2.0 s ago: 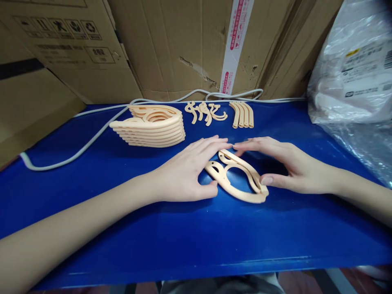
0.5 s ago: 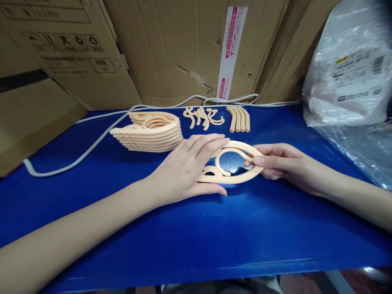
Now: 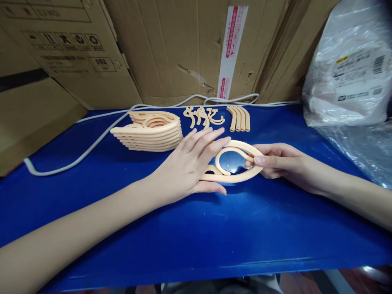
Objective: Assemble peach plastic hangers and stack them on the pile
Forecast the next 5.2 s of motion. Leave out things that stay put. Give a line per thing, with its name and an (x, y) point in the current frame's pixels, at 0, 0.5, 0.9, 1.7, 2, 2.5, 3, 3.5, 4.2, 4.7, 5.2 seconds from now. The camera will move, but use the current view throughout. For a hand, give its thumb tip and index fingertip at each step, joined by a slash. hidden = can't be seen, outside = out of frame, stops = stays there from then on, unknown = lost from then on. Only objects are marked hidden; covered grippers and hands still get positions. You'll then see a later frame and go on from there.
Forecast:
folded peach plastic hanger: (225, 162) (226, 163) (225, 164) (208, 108) (146, 90) (148, 105) (153, 110) (153, 111) (152, 110) (148, 113) (148, 113)
left hand: (230, 200)/(232, 142) (215, 173)/(231, 142) (228, 192)/(227, 142) (209, 140)/(206, 81) (142, 106)/(147, 78) (143, 117)/(145, 94) (148, 121)/(149, 99) (149, 122)/(150, 100) (148, 120)/(152, 96) (136, 106)/(134, 102) (137, 106)/(136, 103)
right hand: (250, 160)/(246, 169) (248, 162)/(250, 170) (248, 164)/(248, 171) (251, 158)/(242, 154) (244, 171)/(231, 160) stops

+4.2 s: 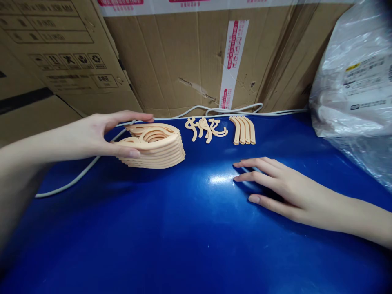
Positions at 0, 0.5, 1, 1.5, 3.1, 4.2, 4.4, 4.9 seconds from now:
left hand: (145, 147)/(151, 116) (133, 130)/(133, 122) (134, 130)/(135, 123) (132, 134)/(135, 121) (113, 158)/(112, 146) unknown
right hand: (254, 200)/(236, 184) (254, 201)/(236, 185) (254, 200)/(236, 184) (254, 200)/(236, 185) (253, 202)/(235, 186) (253, 203)/(235, 186) (254, 206)/(236, 188) (259, 143)/(250, 135)

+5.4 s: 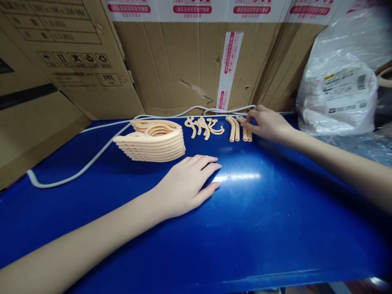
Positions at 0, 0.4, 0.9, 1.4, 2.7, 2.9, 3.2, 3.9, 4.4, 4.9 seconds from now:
peach hanger arm: (249, 131) (259, 135) (269, 157) (243, 185) (229, 181) (229, 181) (231, 185) (233, 188) (233, 190) (233, 192)
peach hanger arm: (244, 130) (254, 135) (264, 160) (250, 208) (229, 176) (229, 175) (231, 179) (232, 182) (231, 182) (232, 185)
peach hanger hook: (216, 131) (216, 131) (216, 131) (216, 131) (216, 131) (216, 131) (216, 131) (215, 130) (215, 130) (231, 151)
left hand: (220, 185)/(221, 170) (220, 187)/(221, 171) (221, 188)/(226, 165) (220, 181)/(216, 179) (210, 179)/(211, 175) (208, 184)/(213, 178) (216, 188)/(218, 185) (214, 190)/(216, 186) (217, 194)/(217, 188) (215, 194)/(220, 189)
right hand: (243, 124)/(246, 123) (247, 127)/(252, 118) (249, 145)/(253, 140) (238, 195)/(238, 189) (237, 189)/(232, 174) (238, 185)/(230, 177) (242, 193)/(233, 182) (218, 132)/(218, 131) (212, 130)/(215, 130) (237, 167)/(242, 166)

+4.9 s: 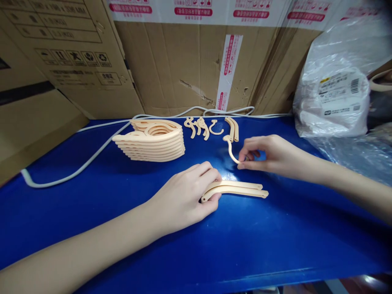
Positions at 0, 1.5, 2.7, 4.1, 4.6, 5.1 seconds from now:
peach hanger hook: (231, 151) (246, 165) (239, 169) stops
peach hanger connector piece: (205, 129) (205, 129) (205, 129) (206, 131) (212, 130) (204, 159)
left hand: (216, 193)/(222, 188) (220, 192)/(211, 188) (217, 195)/(207, 190) stops
right hand: (238, 167)/(243, 166) (246, 158)/(252, 166) (199, 125)/(205, 122) (199, 128)/(206, 127) (203, 133)/(207, 128) (213, 159)/(202, 162)

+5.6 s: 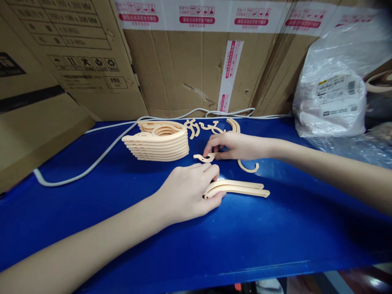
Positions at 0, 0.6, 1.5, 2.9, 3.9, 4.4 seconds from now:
peach hanger arm: (236, 189) (236, 190) (237, 190) (240, 189) (252, 187) (210, 179)
peach hanger hook: (246, 167) (246, 167) (246, 167) (246, 167) (245, 158) (250, 151)
peach hanger connector piece: (208, 158) (213, 158) (214, 159) (218, 156) stops
peach hanger connector piece: (208, 127) (211, 128) (216, 155) (220, 153) stops
left hand: (221, 191)/(213, 186) (221, 191)/(213, 186) (204, 167)/(205, 169) (228, 193)/(219, 184) (229, 183)/(223, 184) (215, 148)/(216, 168)
right hand: (215, 158)/(205, 159) (216, 128)/(223, 126) (225, 157)/(226, 160) (248, 152)/(240, 146) (251, 154)/(250, 155) (249, 158)/(251, 163)

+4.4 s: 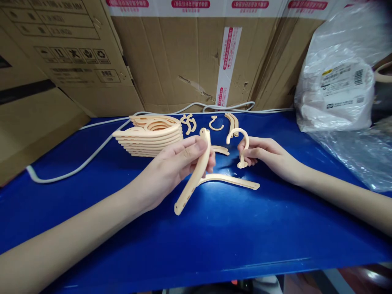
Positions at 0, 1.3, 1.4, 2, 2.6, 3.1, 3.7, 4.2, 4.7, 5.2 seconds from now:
peach hanger arm: (196, 176) (217, 161) (217, 161) (218, 165) (219, 168) (219, 170) (221, 170) (222, 170) (222, 170) (215, 167)
left hand: (203, 142)/(204, 163) (215, 168)/(213, 171) (216, 169)/(213, 171) (217, 172)/(216, 172) (219, 174)/(217, 170) (217, 173)/(215, 168) (217, 174)/(214, 172) (213, 173)/(223, 161) (209, 173)/(223, 161) (216, 170)/(218, 163)
right hand: (243, 152)/(245, 159) (239, 150)/(237, 150) (240, 150)/(237, 151) (237, 153)/(235, 142) (234, 156)/(235, 142) (234, 158)/(237, 143) (238, 153)/(231, 130) stops

